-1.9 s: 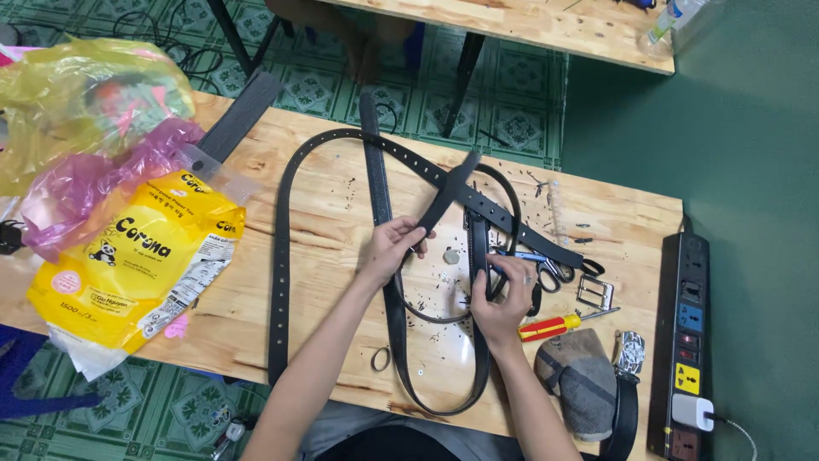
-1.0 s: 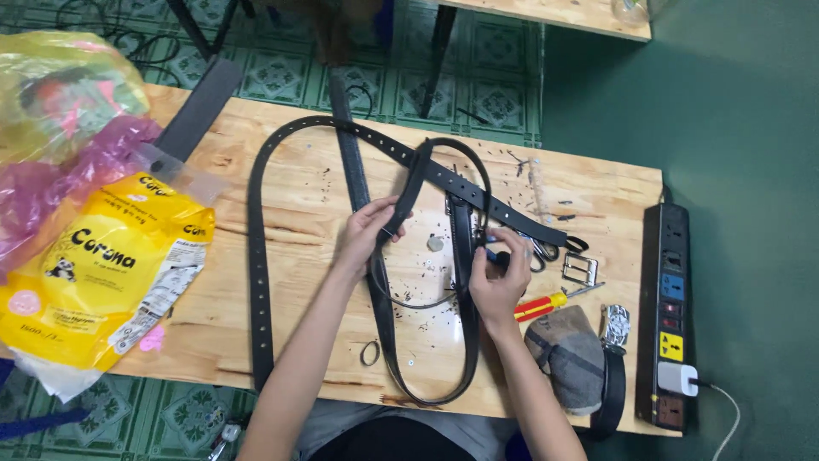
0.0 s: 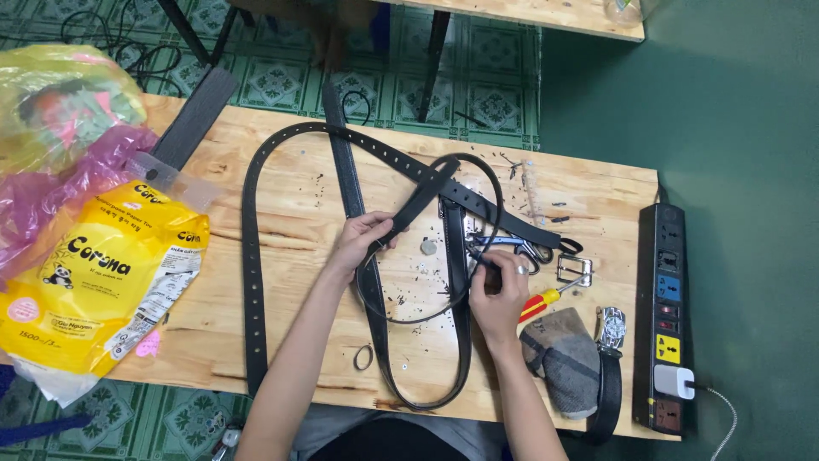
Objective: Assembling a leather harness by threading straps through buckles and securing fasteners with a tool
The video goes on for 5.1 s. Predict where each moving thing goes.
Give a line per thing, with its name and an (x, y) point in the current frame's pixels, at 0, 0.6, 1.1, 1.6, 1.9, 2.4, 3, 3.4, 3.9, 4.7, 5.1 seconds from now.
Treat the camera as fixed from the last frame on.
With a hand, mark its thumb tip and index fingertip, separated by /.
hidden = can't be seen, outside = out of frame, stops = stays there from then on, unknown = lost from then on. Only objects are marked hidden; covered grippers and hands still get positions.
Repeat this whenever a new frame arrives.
narrow black leather belt: (407, 214) (415, 217) (402, 216) (402, 228) (407, 232) (414, 228) (400, 215) (404, 217) (415, 217) (430, 241) (436, 242)
blue-handled pliers: (486, 247) (486, 250) (490, 250) (490, 247) (494, 250) (509, 249) (527, 268) (547, 266) (465, 250) (462, 261) (463, 261)
left hand: (393, 222)/(398, 217) (395, 225)/(404, 223) (396, 238)/(398, 209) (389, 249)/(403, 216) (400, 252)/(399, 196) (413, 236)/(418, 239) (396, 221)/(404, 209) (396, 223)/(402, 213) (421, 215)/(431, 218) (435, 238)/(443, 242) (434, 241)/(449, 241)
right hand: (483, 265)/(484, 258) (494, 266)/(498, 258) (510, 279)/(515, 253) (482, 273)/(489, 257) (483, 264)/(496, 261) (508, 257)/(518, 235) (503, 266)/(524, 247) (511, 256)/(541, 239) (453, 241)/(465, 209) (448, 251)/(461, 221) (449, 251)/(461, 221)

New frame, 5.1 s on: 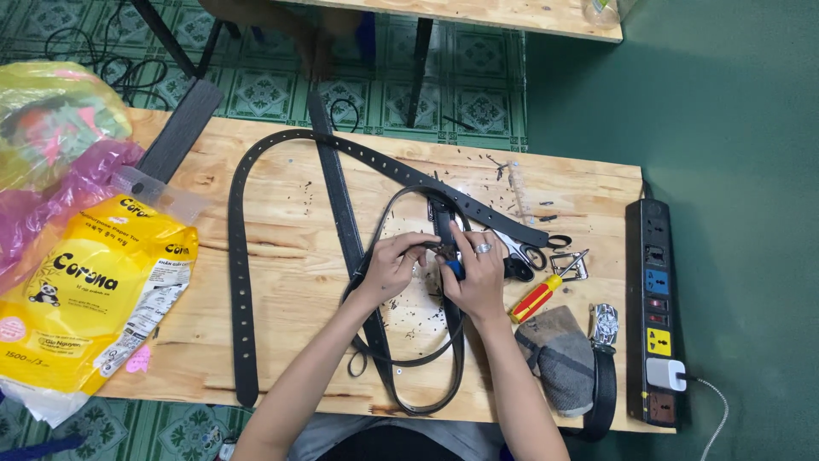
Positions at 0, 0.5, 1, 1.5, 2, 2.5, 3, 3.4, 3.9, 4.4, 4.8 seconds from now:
right hand: (438, 253)/(449, 223) (437, 255)/(449, 225) (435, 254)/(449, 245) (441, 261)/(444, 239) (438, 260)/(442, 221) (435, 264)/(442, 224) (435, 265)/(441, 227) stops

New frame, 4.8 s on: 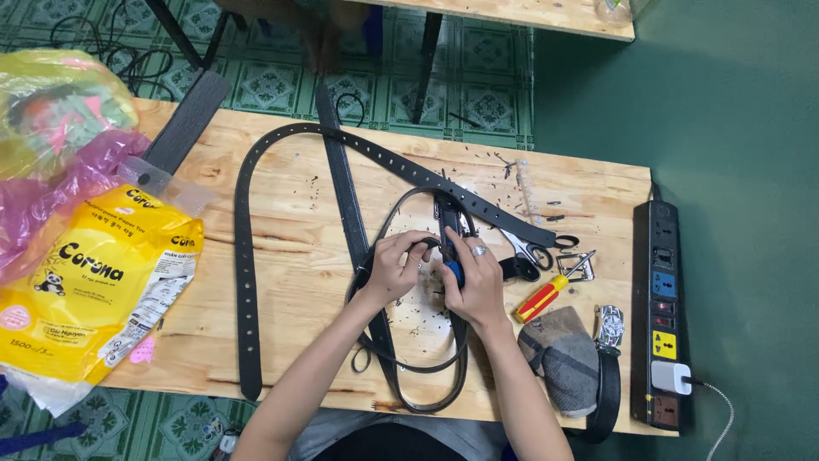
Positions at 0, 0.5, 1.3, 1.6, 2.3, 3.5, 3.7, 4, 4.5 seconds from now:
narrow black leather belt: (427, 241) (429, 241) (428, 240) (428, 241) (411, 234) (429, 244) stops
left hand: (425, 237)/(437, 240) (424, 237)/(436, 240) (425, 237)/(434, 248) (427, 238)/(435, 249) (409, 236)/(417, 240) (429, 242)/(434, 249) stops
right hand: (442, 261)/(445, 230) (442, 262)/(447, 232) (440, 259)/(449, 235) (440, 260)/(448, 232) (442, 258)/(454, 230) (441, 262)/(443, 239) (440, 264)/(449, 249) (443, 263)/(452, 254) (439, 262)/(448, 237)

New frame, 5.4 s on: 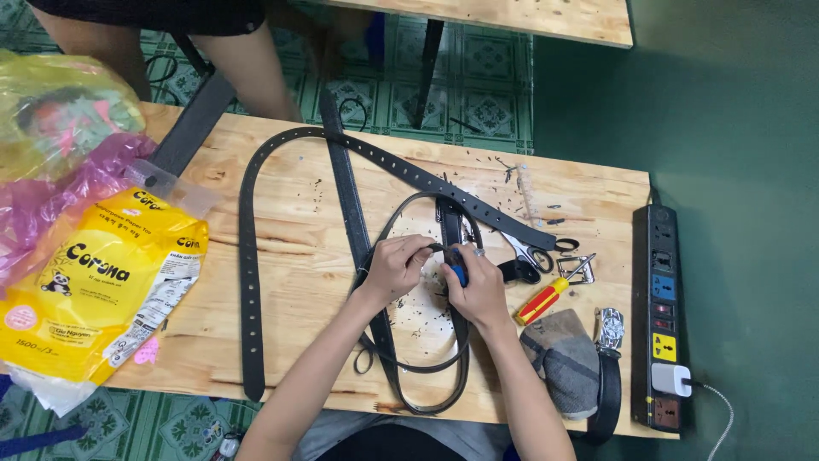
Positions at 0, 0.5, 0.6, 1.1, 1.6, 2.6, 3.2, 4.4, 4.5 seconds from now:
narrow black leather belt: (433, 246) (434, 245) (433, 244) (430, 243) (425, 241) (403, 258) (415, 250) (426, 243) (427, 244)
left hand: (429, 240)/(436, 246) (430, 240)/(435, 244) (431, 243)/(435, 245) (424, 238)/(432, 249) (420, 237)/(427, 247) (426, 252)/(407, 263) (435, 261)/(420, 252) (426, 239)/(431, 245) (426, 238)/(431, 244)
right hand: (442, 266)/(451, 249) (443, 263)/(455, 254) (444, 263)/(456, 251) (451, 263)/(464, 266) (453, 261)/(466, 270) (442, 260)/(461, 272) stops

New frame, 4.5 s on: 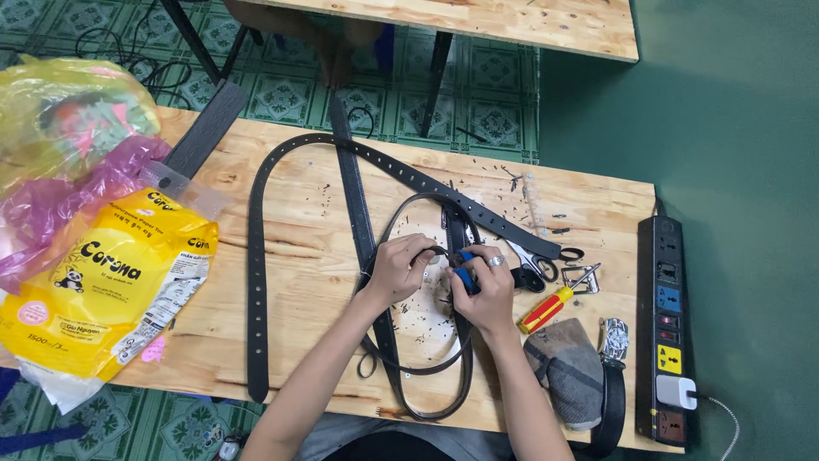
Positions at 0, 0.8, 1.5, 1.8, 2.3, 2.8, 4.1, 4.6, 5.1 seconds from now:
left hand: (434, 243)/(438, 250) (437, 248)/(436, 255) (440, 248)/(439, 258) (438, 248)/(436, 256) (438, 251)/(435, 258) (436, 253)/(433, 258) stops
right hand: (450, 264)/(465, 273) (455, 270)/(470, 279) (454, 269)/(479, 281) (451, 268)/(475, 282) (450, 267)/(476, 281) (446, 272)/(470, 283) (449, 279)/(470, 287) stops

